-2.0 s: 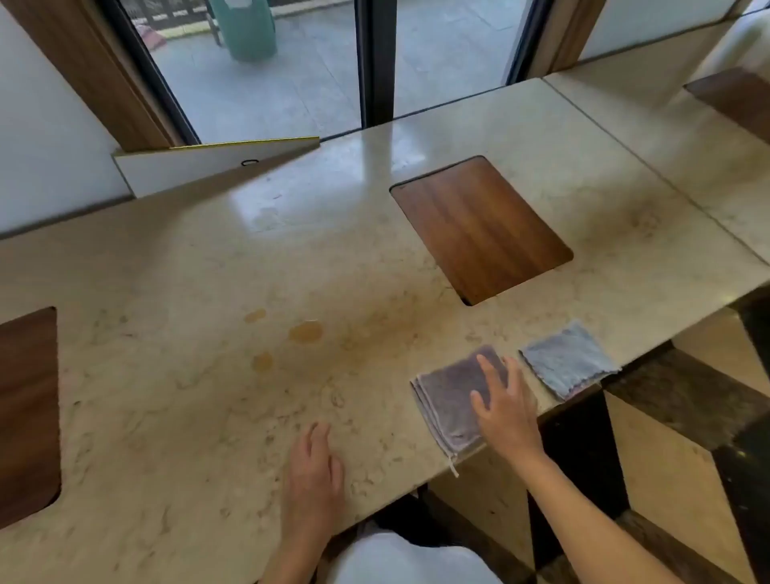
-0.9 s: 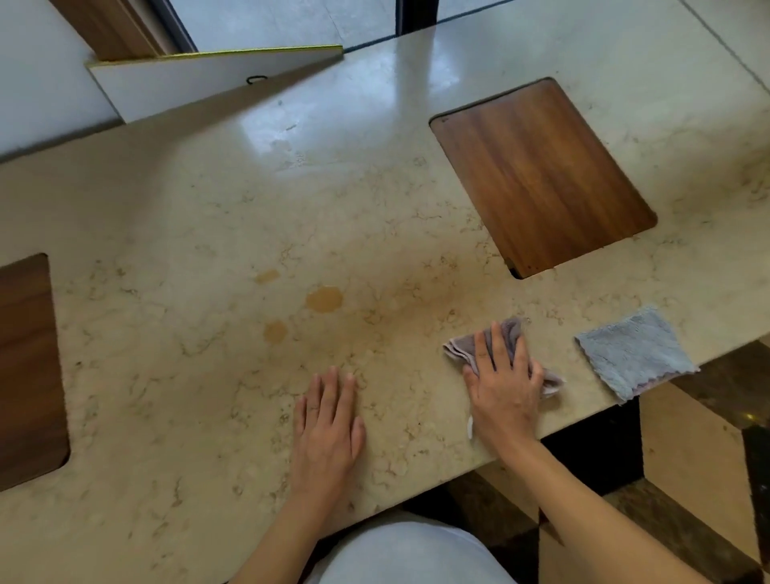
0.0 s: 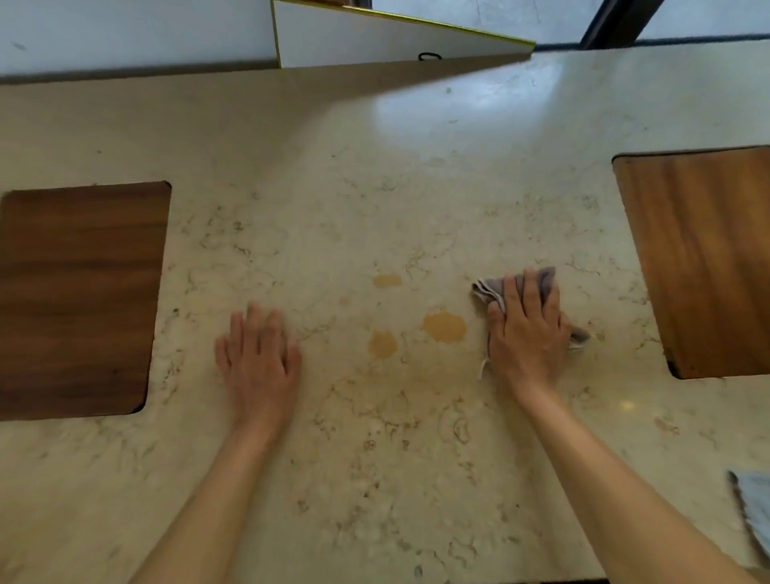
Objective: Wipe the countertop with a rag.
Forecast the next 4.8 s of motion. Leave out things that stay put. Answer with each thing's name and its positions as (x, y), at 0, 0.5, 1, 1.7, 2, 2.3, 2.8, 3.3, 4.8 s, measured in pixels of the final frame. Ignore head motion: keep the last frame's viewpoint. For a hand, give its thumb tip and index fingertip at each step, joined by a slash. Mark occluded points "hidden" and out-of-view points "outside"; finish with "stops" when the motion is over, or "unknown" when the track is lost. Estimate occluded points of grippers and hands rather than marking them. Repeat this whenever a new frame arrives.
purple-gray rag with white trim: (526, 308) (449, 340) (368, 316) (361, 343) (498, 328) (487, 348) (628, 376) (643, 367) (453, 403)
left hand: (289, 342)/(269, 313) (287, 316)/(271, 284) (279, 316)/(271, 285) (330, 499)/(314, 452) (329, 500)/(311, 452) (331, 499)/(314, 454) (468, 508)/(464, 458) (474, 504)/(472, 455) (301, 400)/(281, 370)
right hand: (495, 304)/(512, 277) (426, 356)/(429, 320) (352, 343)/(334, 314) (340, 373)/(325, 338) (475, 341)/(476, 303) (456, 352)/(472, 316) (594, 382)/(601, 345) (614, 380)/(623, 340) (437, 419)/(430, 384)

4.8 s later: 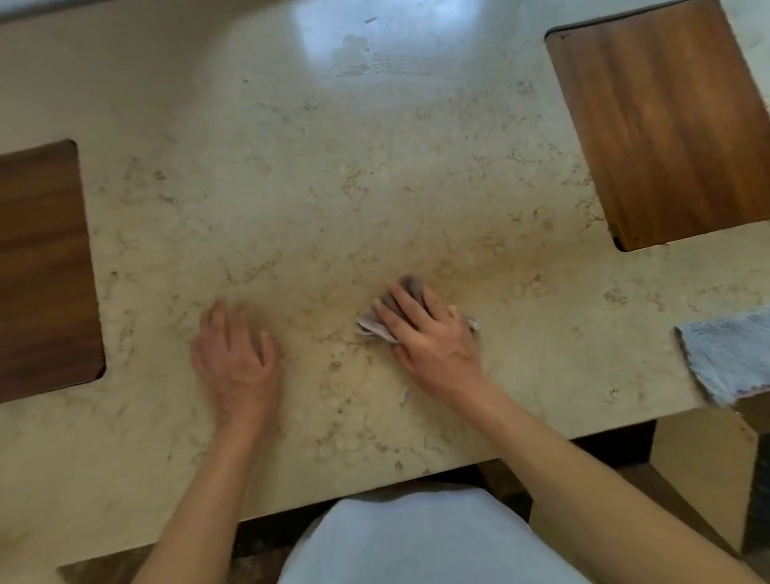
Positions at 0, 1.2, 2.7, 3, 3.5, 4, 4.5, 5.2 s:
purple-gray rag with white trim: (411, 313) (225, 408) (253, 371) (267, 213) (429, 334) (324, 273) (465, 266) (486, 229)
left hand: (261, 336)/(238, 313) (138, 346)/(132, 318) (171, 349)/(165, 316) (170, 350)/(164, 317) (249, 228)/(240, 196) (235, 214)/(229, 176) (231, 210)/(229, 174) (230, 210)/(228, 182)
right hand: (397, 331)/(386, 300) (220, 422)/(200, 400) (264, 379)/(224, 373) (268, 223)/(258, 199) (424, 355)/(425, 315) (303, 293)/(322, 257) (442, 267)/(476, 248) (462, 231)/(493, 211)

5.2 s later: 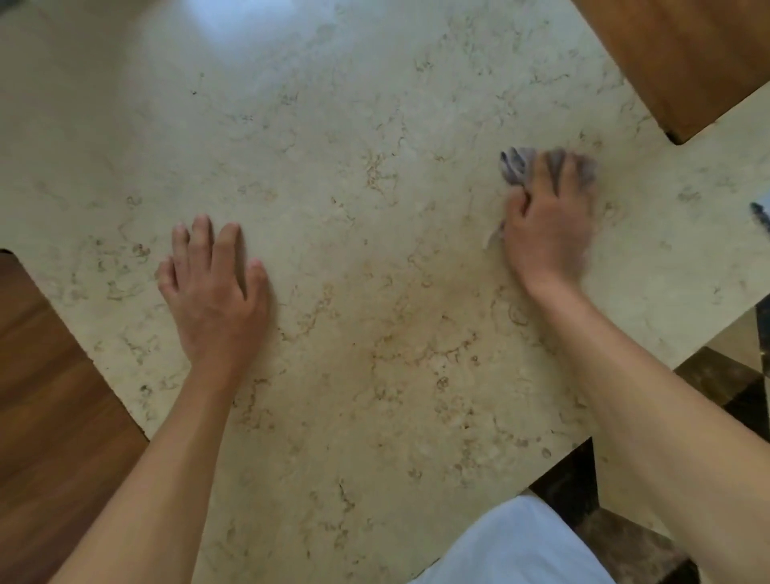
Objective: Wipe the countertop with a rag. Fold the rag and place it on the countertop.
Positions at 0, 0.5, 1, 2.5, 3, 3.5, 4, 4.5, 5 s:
purple-gray rag with white trim: (545, 175) (458, 83) (428, 307) (549, 248) (444, 386) (451, 384) (496, 434) (602, 368) (758, 282)
left hand: (249, 262)/(229, 229) (236, 263)/(208, 226) (226, 261)/(206, 236) (332, 459)/(286, 432) (350, 443)/(316, 423) (414, 397)/(413, 410) (468, 454)/(473, 482) (557, 408)/(536, 379) (747, 298)/(698, 281)
right hand: (520, 186)/(541, 153) (444, 109)/(446, 69) (442, 317)/(419, 298) (542, 271)/(536, 232) (455, 369)/(436, 328) (473, 343)/(473, 345) (507, 376)/(460, 402) (665, 321)/(614, 314) outside

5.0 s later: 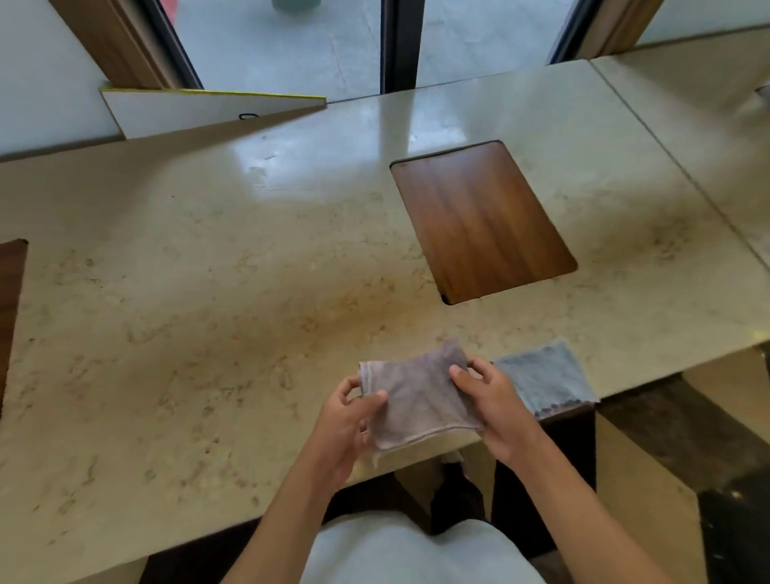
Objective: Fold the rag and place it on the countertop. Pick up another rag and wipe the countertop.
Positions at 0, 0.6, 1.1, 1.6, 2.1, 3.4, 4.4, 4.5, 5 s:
purple-gray rag with white trim: (417, 396) (436, 391) (442, 404) stops
light blue scalloped rag: (547, 379) (547, 379) (547, 379) (535, 382) (509, 352) (347, 349) (333, 314) (220, 378) (316, 277)
left hand: (388, 397)/(379, 382) (425, 418)/(399, 401) (417, 441)/(394, 420) (513, 359)/(504, 343) (483, 342)/(476, 346) (249, 369)/(253, 364) (106, 384)/(94, 365) (104, 385)/(93, 367) (69, 397)/(60, 382)
right hand: (446, 368)/(437, 365) (487, 402)/(494, 405) (503, 411)/(516, 421) (554, 354)/(556, 343) (548, 315)/(542, 316) (299, 370)/(316, 332) (288, 298)/(319, 280) (184, 376)/(194, 356) (282, 266)/(298, 242)

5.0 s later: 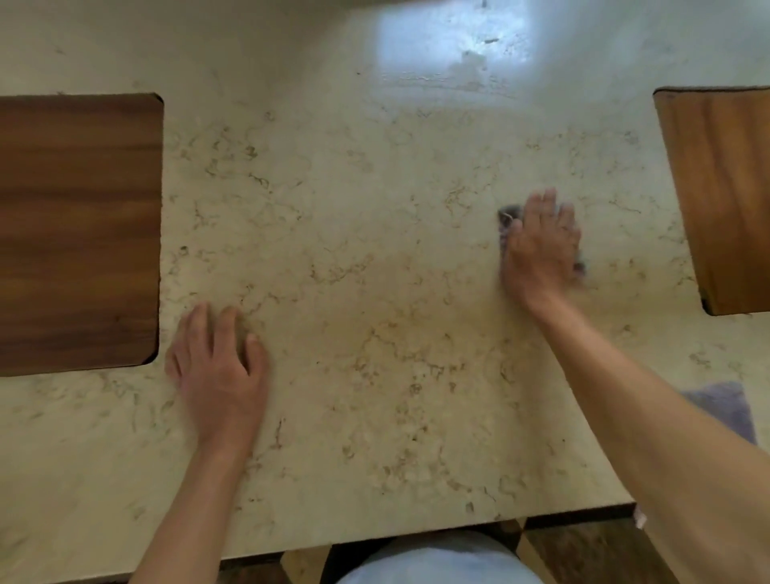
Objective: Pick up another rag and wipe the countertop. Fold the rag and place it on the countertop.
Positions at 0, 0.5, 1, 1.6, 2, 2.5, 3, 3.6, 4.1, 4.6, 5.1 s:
light blue scalloped rag: (539, 238) (505, 230) (263, 388) (411, 297) (431, 426) (498, 398) (546, 337) (426, 446) (546, 398) (554, 408) (612, 438)
left hand: (246, 338)/(227, 313) (210, 336)/(200, 308) (211, 327)/(197, 298) (309, 317)/(296, 287) (344, 317)/(330, 281) (460, 290)/(434, 257) (469, 291)/(438, 254) (451, 286)/(439, 255) (464, 362)/(445, 317) (540, 413)/(513, 398) (567, 422)/(560, 418)
right hand: (519, 218)/(542, 187) (482, 224)/(494, 199) (240, 425)/(220, 400) (400, 318)/(370, 290) (434, 456)/(393, 439) (500, 427)/(460, 408) (526, 349)/(519, 309) (426, 474)/(401, 450) (529, 425)/(516, 378) (568, 391)/(592, 385) (632, 411)/(629, 408)

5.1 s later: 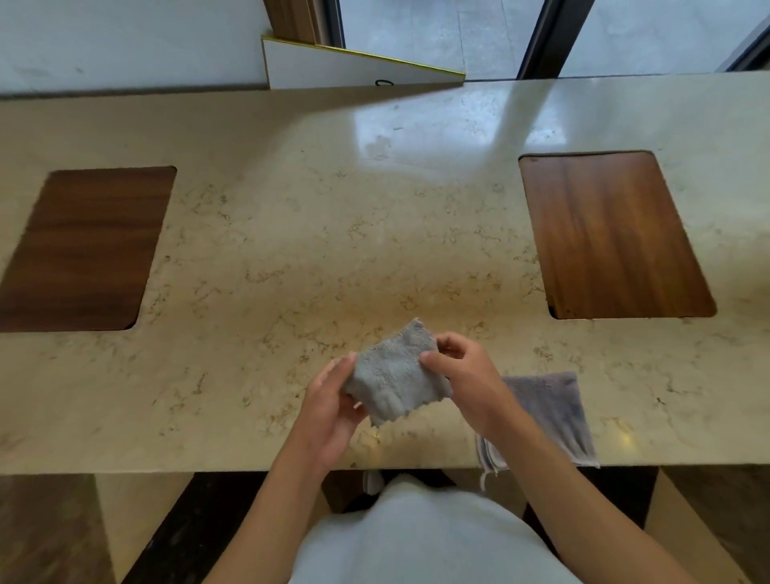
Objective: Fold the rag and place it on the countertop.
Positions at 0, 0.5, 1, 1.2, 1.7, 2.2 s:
light blue scalloped rag: (397, 373) (488, 439) (636, 436) (650, 408) (651, 417) (642, 415)
left hand: (358, 355)/(371, 362) (456, 423)/(453, 408) (606, 432)/(592, 418) (629, 413)/(600, 394) (622, 443)/(606, 424) (647, 439)/(609, 395)
right hand: (419, 358)/(422, 359) (521, 414)/(522, 413) (668, 429)/(676, 425) (687, 401)/(686, 395) (698, 442)/(722, 449) (678, 429)/(672, 387)

